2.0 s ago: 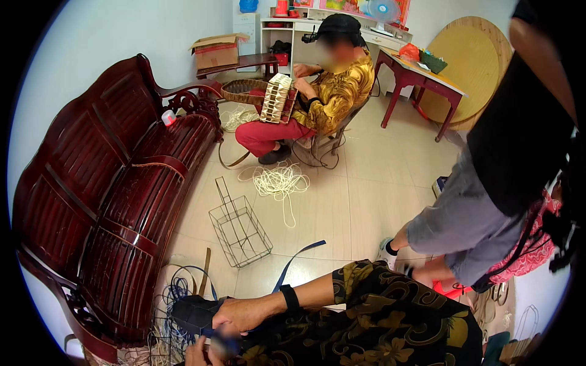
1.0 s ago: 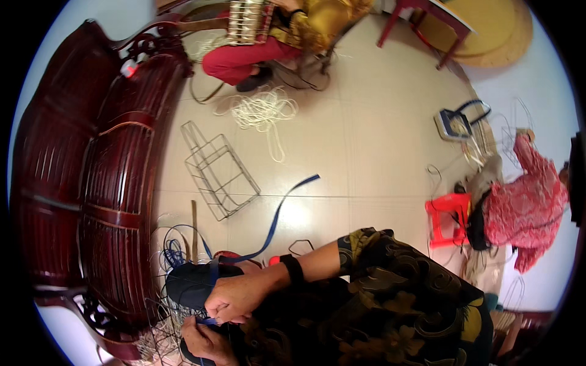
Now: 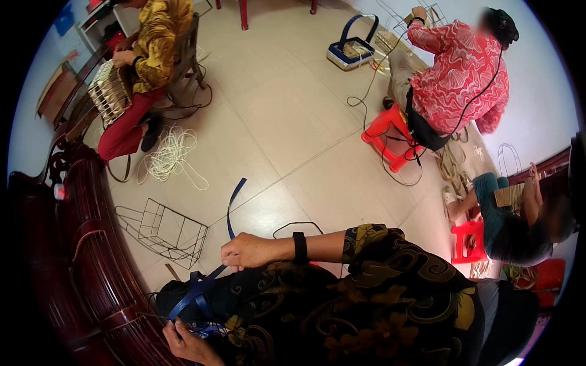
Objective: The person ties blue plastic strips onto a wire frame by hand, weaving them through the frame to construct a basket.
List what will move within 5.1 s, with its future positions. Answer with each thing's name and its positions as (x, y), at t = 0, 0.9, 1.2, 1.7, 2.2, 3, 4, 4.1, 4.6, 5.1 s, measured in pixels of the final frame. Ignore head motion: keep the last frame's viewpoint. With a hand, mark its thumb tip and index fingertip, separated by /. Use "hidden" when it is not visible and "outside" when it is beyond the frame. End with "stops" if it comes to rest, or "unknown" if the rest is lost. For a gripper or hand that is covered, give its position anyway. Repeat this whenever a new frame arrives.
black wire basket frame with blue-wrapped rim: (172, 322) (162, 348) (174, 337) (159, 323) (167, 311) (159, 305) (160, 312) (160, 312) (160, 317) (171, 356)
short blue plastic strip: (197, 291) (187, 315) (202, 316) (199, 304) (196, 308) (197, 303) hidden hidden (186, 324) (200, 308)
left hand: (174, 320)/(175, 321) (167, 330)/(167, 327) (176, 335)/(174, 331) (167, 329)/(170, 325) (174, 328)/(171, 327) (176, 323)/(175, 323) (184, 314)/(172, 308) (185, 315)/(173, 308) (189, 321)/(177, 310) (188, 319)/(177, 314)
right hand: (224, 262)/(229, 265) (222, 244)/(219, 244) (245, 236)/(245, 238) (238, 270)/(237, 269) (240, 262)/(239, 261) (199, 279)/(205, 277) (189, 318)/(200, 316) (189, 319)/(200, 318) (194, 324)/(206, 320) (213, 305)/(220, 300)

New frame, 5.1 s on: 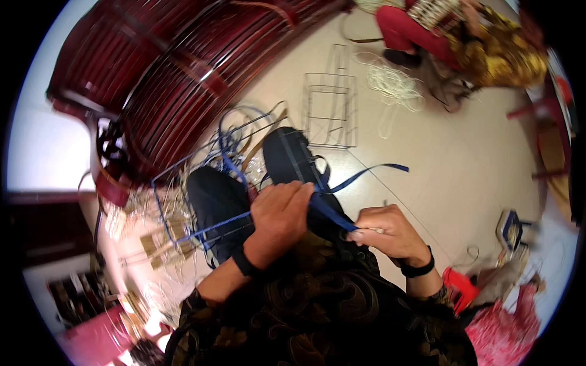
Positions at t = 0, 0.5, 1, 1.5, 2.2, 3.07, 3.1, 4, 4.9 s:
black wire basket frame with blue-wrapped rim: (224, 178) (212, 186) (218, 190) (219, 192) (251, 163) (261, 149) (259, 149) (256, 175) (256, 160)
short blue plastic strip: (334, 215) (339, 216) (344, 202) (344, 224) (387, 190) hidden hidden (375, 190) (372, 154)
left hand: (301, 196)/(308, 184) (299, 199)/(298, 190) (314, 204)/(308, 195) (307, 218)/(299, 207) (201, 263)/(191, 257) (188, 258)/(187, 255) (184, 258)/(182, 256) (167, 261)/(172, 262) (159, 278)/(163, 282)
right hand: (350, 234)/(353, 236) (380, 256)/(370, 254) (330, 180)/(324, 179) (312, 185)/(309, 178) (341, 157)/(337, 156) (349, 141)/(343, 142) (349, 143)/(343, 144) (338, 167)/(343, 167) (342, 152)/(341, 155)

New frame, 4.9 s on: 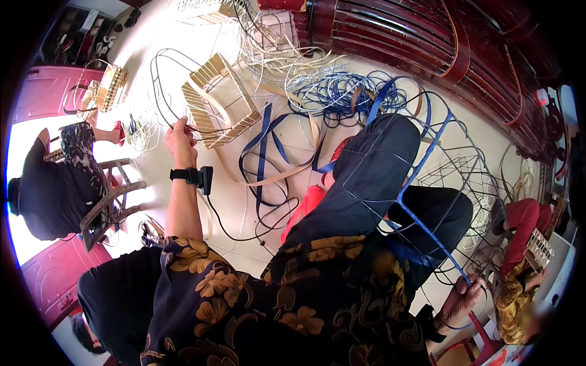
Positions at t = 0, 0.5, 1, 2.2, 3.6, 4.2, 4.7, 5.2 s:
black wire basket frame with blue-wrapped rim: (430, 183) (434, 180) (427, 187) (455, 223) (486, 189) (476, 192) (475, 200) (472, 199)
short blue plastic strip: (485, 311) (485, 309) (475, 317) (457, 311) (508, 273) (500, 273) (497, 283) (497, 284)
partly woven tan basket with wire handle: (220, 101) (219, 103) (222, 104) (271, 156) stops
left hand: (185, 116)/(184, 125) (191, 127)/(190, 135) (188, 129)/(191, 131) (386, 176)/(397, 154) (429, 91)/(434, 68) (406, 100)/(416, 77) (401, 105)/(408, 82) (399, 108)/(407, 87)
right hand: (480, 287)/(474, 282) (481, 287)/(476, 282) (475, 283)/(473, 279) (465, 278)/(464, 270) (521, 236)/(518, 225) (512, 238)/(506, 228) (510, 247)/(499, 247) (509, 249)/(501, 241)

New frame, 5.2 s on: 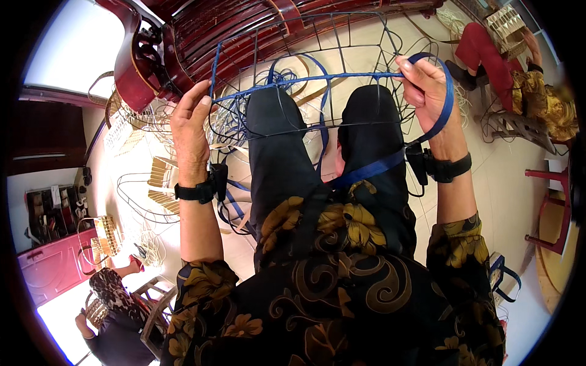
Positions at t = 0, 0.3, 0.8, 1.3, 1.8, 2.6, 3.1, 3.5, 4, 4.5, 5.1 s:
black wire basket frame with blue-wrapped rim: (307, 78) (306, 78) (305, 82) (307, 80) (308, 81) (346, 51) (411, 51) (459, 70) (410, 58) (398, 30) (399, 30)
short blue plastic strip: (449, 99) (450, 97) (451, 99) (453, 101) (451, 108) (500, 120) (514, 147) (518, 156) (511, 156) (510, 155) (510, 161)
long blue plastic strip: (364, 172) (364, 172) (364, 172) (364, 172) (364, 172) (364, 172) (332, 124) (176, 30) (125, 57) (142, 29) (202, 37)
left hand: (206, 97)/(206, 81) (207, 98)/(208, 83) (206, 98)/(209, 84) (206, 99)/(209, 85) (206, 103)/(207, 88) (330, 166)/(338, 145) (317, 138)/(319, 144) (116, 74)/(131, 67) (91, 79)/(109, 70) (128, 53)/(146, 46) (197, 51)/(204, 54)
right hand: (406, 61)/(397, 67) (406, 62)/(398, 68) (405, 63)/(399, 68) (407, 67)/(397, 64) (409, 72)/(399, 74) (474, 56)/(463, 46) (522, 88)/(515, 72) (531, 102)/(527, 85) (521, 100)/(515, 83) (515, 94)/(508, 84) (506, 100)/(500, 92)

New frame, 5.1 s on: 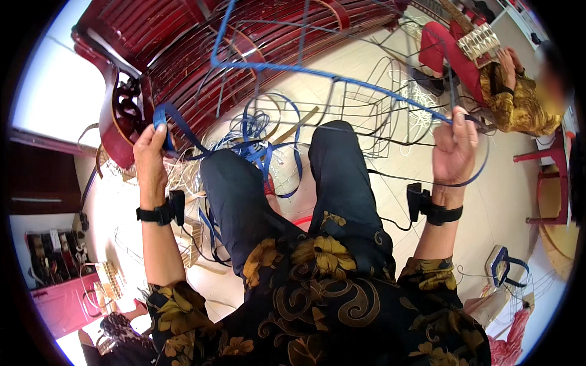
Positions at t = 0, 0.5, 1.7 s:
black wire basket frame with blue-wrapped rim: (334, 73) (299, 117) (283, 159)
short blue plastic strip: (469, 180) (435, 174) (370, 201)
long blue plastic strip: (165, 110) (191, 131) (281, 149)
left hand: (161, 126)/(168, 127) (178, 146)/(179, 140) (343, 190)/(342, 183)
right hand: (459, 116)/(451, 110) (403, 140)/(397, 132) (352, 173)/(347, 170)

